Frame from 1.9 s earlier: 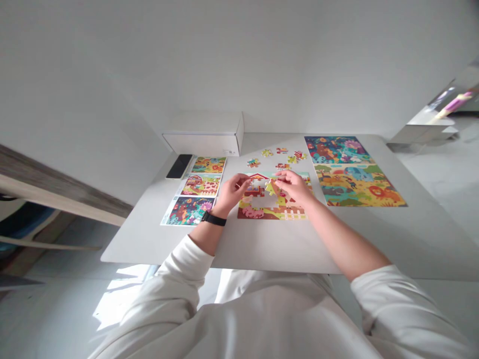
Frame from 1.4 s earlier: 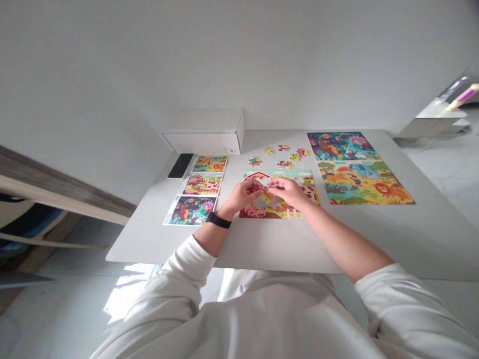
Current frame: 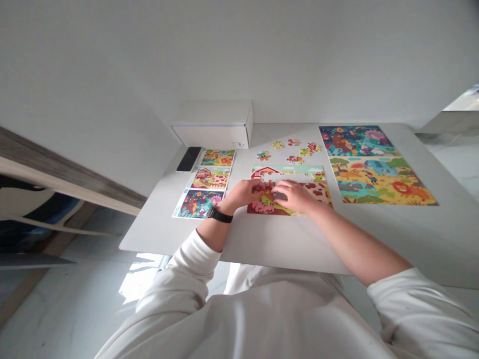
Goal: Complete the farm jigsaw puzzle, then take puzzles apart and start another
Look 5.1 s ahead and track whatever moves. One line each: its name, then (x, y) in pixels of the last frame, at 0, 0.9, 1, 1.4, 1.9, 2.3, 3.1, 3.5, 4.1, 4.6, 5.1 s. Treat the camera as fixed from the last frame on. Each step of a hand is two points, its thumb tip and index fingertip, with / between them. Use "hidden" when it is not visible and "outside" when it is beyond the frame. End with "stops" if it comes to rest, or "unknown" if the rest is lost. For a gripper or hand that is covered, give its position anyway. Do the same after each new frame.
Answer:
left hand: (261, 194)/(263, 192) (260, 192)/(257, 189) (260, 193)/(258, 190) (259, 193)/(258, 190) (264, 198)/(267, 191) (265, 204)/(268, 193) (265, 201)/(269, 193) (256, 176)/(255, 181) (257, 174)/(255, 183) (255, 174)/(255, 181) (255, 172)/(257, 179)
right hand: (276, 200)/(270, 195) (275, 199)/(269, 196) (275, 199)/(270, 196) (274, 200)/(270, 198) (275, 197)/(269, 196) (274, 200)/(270, 198) (318, 186)/(314, 182) (317, 188)/(314, 184) (321, 182)/(317, 180) (319, 161)/(315, 159) (297, 143)/(296, 141)

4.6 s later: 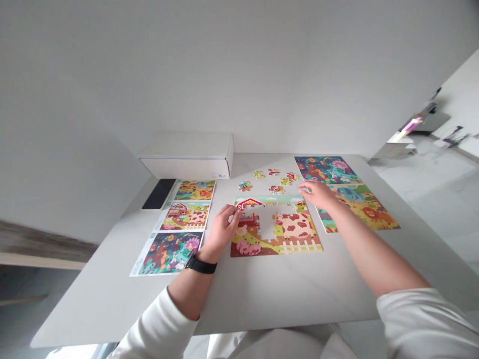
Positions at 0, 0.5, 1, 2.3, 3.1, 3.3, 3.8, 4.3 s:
red barn puzzle piece: (274, 172) (274, 172) (274, 173) (262, 202) (257, 204) (256, 205) (255, 205) (251, 212)
left hand: (240, 211)/(240, 218) (240, 209)/(242, 215) (242, 209)/(244, 215) (262, 207)/(256, 209) (255, 205)/(249, 208) (254, 203)/(247, 207) (250, 203)/(246, 206) (242, 207)/(243, 202)
right hand: (300, 191)/(296, 189) (278, 172)/(276, 170) (278, 175)/(276, 172) (260, 207)/(264, 204) (266, 209)/(259, 201) (266, 209)/(260, 202) (265, 210)/(260, 206) (260, 214)/(255, 210)

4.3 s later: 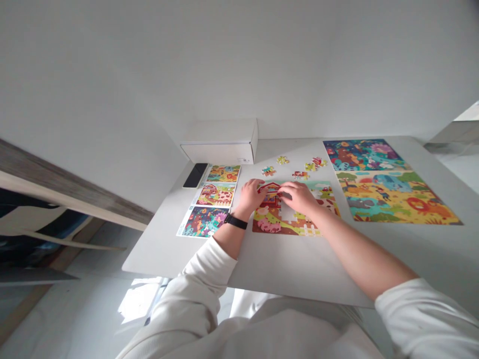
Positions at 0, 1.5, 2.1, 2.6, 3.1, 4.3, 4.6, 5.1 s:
left hand: (264, 190)/(264, 184) (277, 199)/(279, 190) (281, 221)/(281, 194) (279, 224)/(281, 192) (273, 193)/(272, 180) (260, 190)/(266, 179) (258, 187)/(263, 178) (255, 184)/(260, 176)
right hand: (281, 197)/(276, 193) (284, 195)/(277, 189) (319, 209)/(315, 193) (315, 213)/(314, 197) (314, 210)/(317, 200) (324, 184)/(322, 184) (330, 180)/(328, 179) (305, 176)/(304, 171)

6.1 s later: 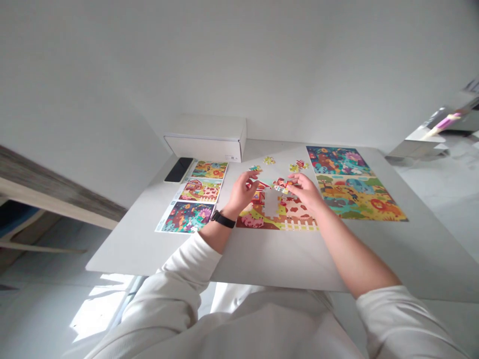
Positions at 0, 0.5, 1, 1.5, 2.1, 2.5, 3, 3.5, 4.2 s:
red and white patterned puzzle piece: (281, 185) (272, 192) (269, 190) (273, 194) (269, 201) stops
left hand: (256, 183)/(258, 176) (267, 193)/(265, 188) (267, 191)/(259, 187) (247, 179)/(243, 178) (254, 196)/(262, 195) (251, 199)/(263, 200) (251, 200)/(264, 201) (252, 201)/(264, 201) (258, 217)/(262, 196)
right hand: (285, 185)/(287, 179) (278, 194)/(279, 187) (277, 200)/(272, 192) (279, 198)/(275, 193) (277, 204)/(272, 202) (277, 204)/(272, 202) (288, 198)/(277, 198) (288, 199)/(278, 202) (307, 211)/(300, 196)

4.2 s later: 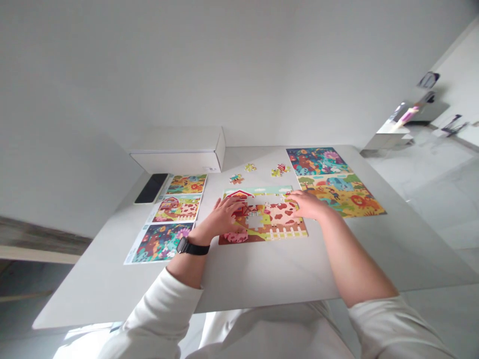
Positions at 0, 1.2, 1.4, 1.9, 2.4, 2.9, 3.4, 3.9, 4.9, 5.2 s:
teal and green puzzle piece: (237, 178) (236, 179) (237, 178) (244, 173) (257, 200) (256, 200) (254, 201) (252, 217) stops
left hand: (243, 230)/(246, 207) (217, 191)/(222, 188) (218, 190)/(223, 188) (221, 189)/(223, 185) unknown
right hand: (293, 216)/(285, 201) (244, 181)/(238, 175) (244, 183)/(239, 177) (249, 178)/(252, 173) (262, 202)/(263, 199) (269, 201)/(266, 195) (265, 210)/(258, 205) (263, 221)/(257, 218) stops

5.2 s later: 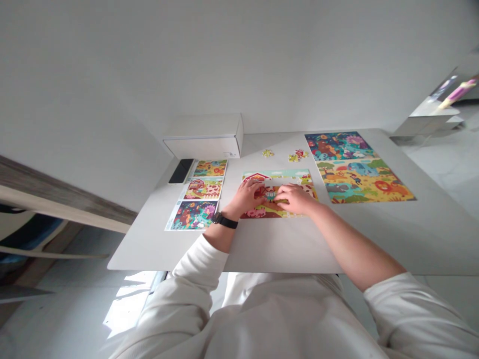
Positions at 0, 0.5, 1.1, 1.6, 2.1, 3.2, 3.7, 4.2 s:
yellow-green puzzle piece: (268, 153) (268, 153) (268, 153) (268, 153) (267, 152) (297, 160) (288, 169) (283, 173)
left hand: (264, 199)/(266, 185) (265, 198)/(266, 186) (265, 201)/(264, 187) (240, 173)/(243, 175) (240, 172)/(243, 174) (251, 168)/(250, 166) (282, 172)/(277, 173) (279, 173)/(274, 176)
right hand: (279, 204)/(274, 203) (294, 197)/(287, 188) (304, 206)/(296, 189) (302, 172)/(300, 169) (272, 156)/(269, 151) (299, 164)/(302, 162) (292, 171)/(294, 171) (288, 174)/(290, 176)

